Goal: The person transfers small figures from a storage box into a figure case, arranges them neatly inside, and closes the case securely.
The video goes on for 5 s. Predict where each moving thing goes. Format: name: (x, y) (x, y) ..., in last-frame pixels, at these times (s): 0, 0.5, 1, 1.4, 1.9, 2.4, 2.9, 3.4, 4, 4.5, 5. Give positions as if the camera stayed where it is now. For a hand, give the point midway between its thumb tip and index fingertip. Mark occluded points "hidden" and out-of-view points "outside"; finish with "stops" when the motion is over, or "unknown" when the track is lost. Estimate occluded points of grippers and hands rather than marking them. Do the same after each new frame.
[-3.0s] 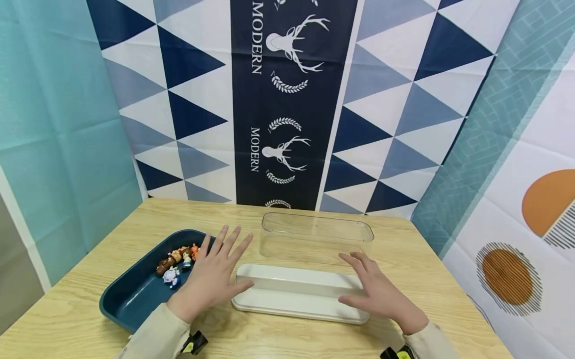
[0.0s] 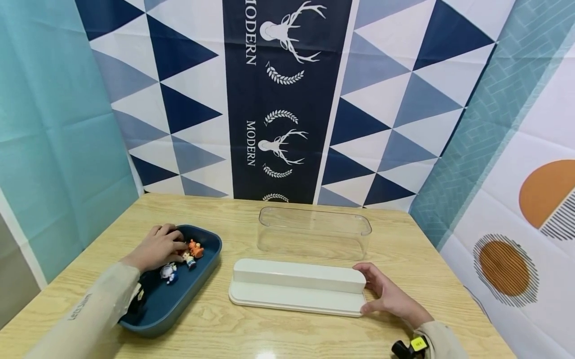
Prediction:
brown-haired boy figure: (188, 257) (194, 259) (198, 236) (207, 232) (231, 235) (260, 248) (289, 261) (313, 271) (330, 283) (336, 289) (336, 291)
left hand: (196, 255) (203, 254) (204, 235) (213, 229) (238, 229) (270, 241) (300, 256) (324, 267) (342, 280) (348, 285) (347, 287)

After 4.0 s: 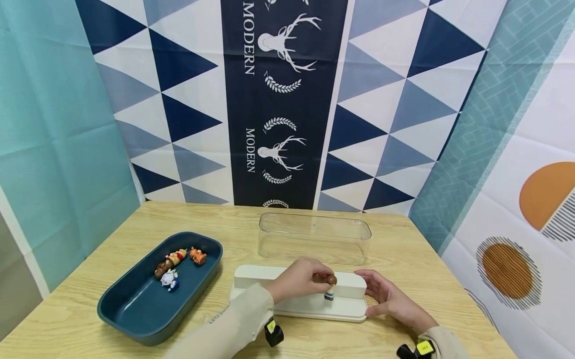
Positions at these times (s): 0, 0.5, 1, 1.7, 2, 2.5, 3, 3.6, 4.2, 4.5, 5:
left hand: (342, 284) (349, 289) (348, 291) (345, 291) (340, 288) (324, 285) (290, 262) (256, 245) (219, 229) (210, 231) (209, 241)

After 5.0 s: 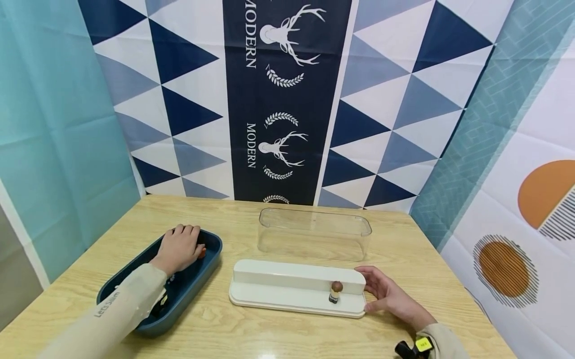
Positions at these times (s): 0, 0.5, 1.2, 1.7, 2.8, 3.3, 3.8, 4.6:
orange Tigger figure: (201, 252) (199, 248) (194, 246) (198, 234) (245, 231) (266, 243) (287, 262) (313, 285)
left hand: (209, 236) (208, 247) (203, 251) (211, 237) (252, 229) (274, 242) (295, 260) (323, 284)

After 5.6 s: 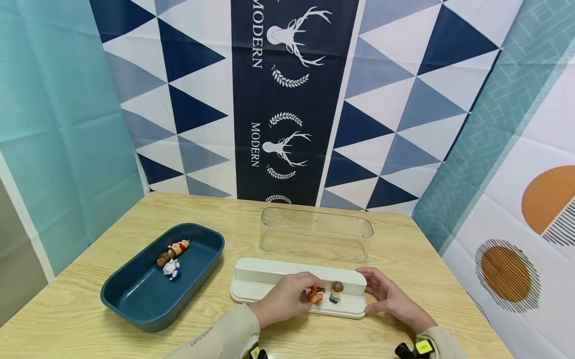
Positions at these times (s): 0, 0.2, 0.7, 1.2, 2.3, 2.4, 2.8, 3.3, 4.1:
left hand: (329, 295) (327, 293) (324, 289) (324, 289) (283, 266) (276, 262) (253, 249) (229, 231) (201, 236)

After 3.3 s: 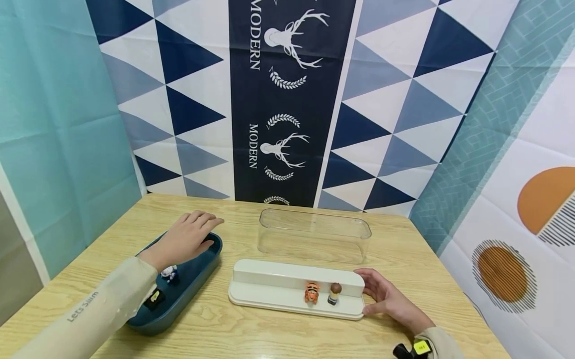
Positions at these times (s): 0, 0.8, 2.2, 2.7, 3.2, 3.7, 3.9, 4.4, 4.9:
yellow and red Pooh figure: (177, 249) (177, 249) hidden (200, 223) (215, 219) (235, 232) (243, 234) (262, 247) (274, 262)
left hand: (227, 232) (199, 237) (195, 244) (212, 214) (223, 212) (249, 224) (258, 226) (277, 240) (284, 256)

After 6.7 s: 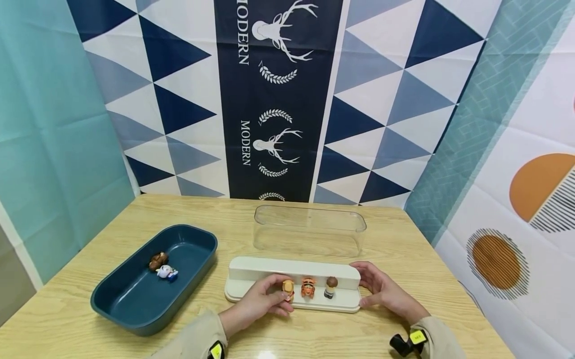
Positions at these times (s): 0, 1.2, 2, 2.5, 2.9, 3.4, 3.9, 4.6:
left hand: (300, 288) (294, 280) (264, 266) (240, 248) (217, 237) (198, 247) (186, 261) (179, 270)

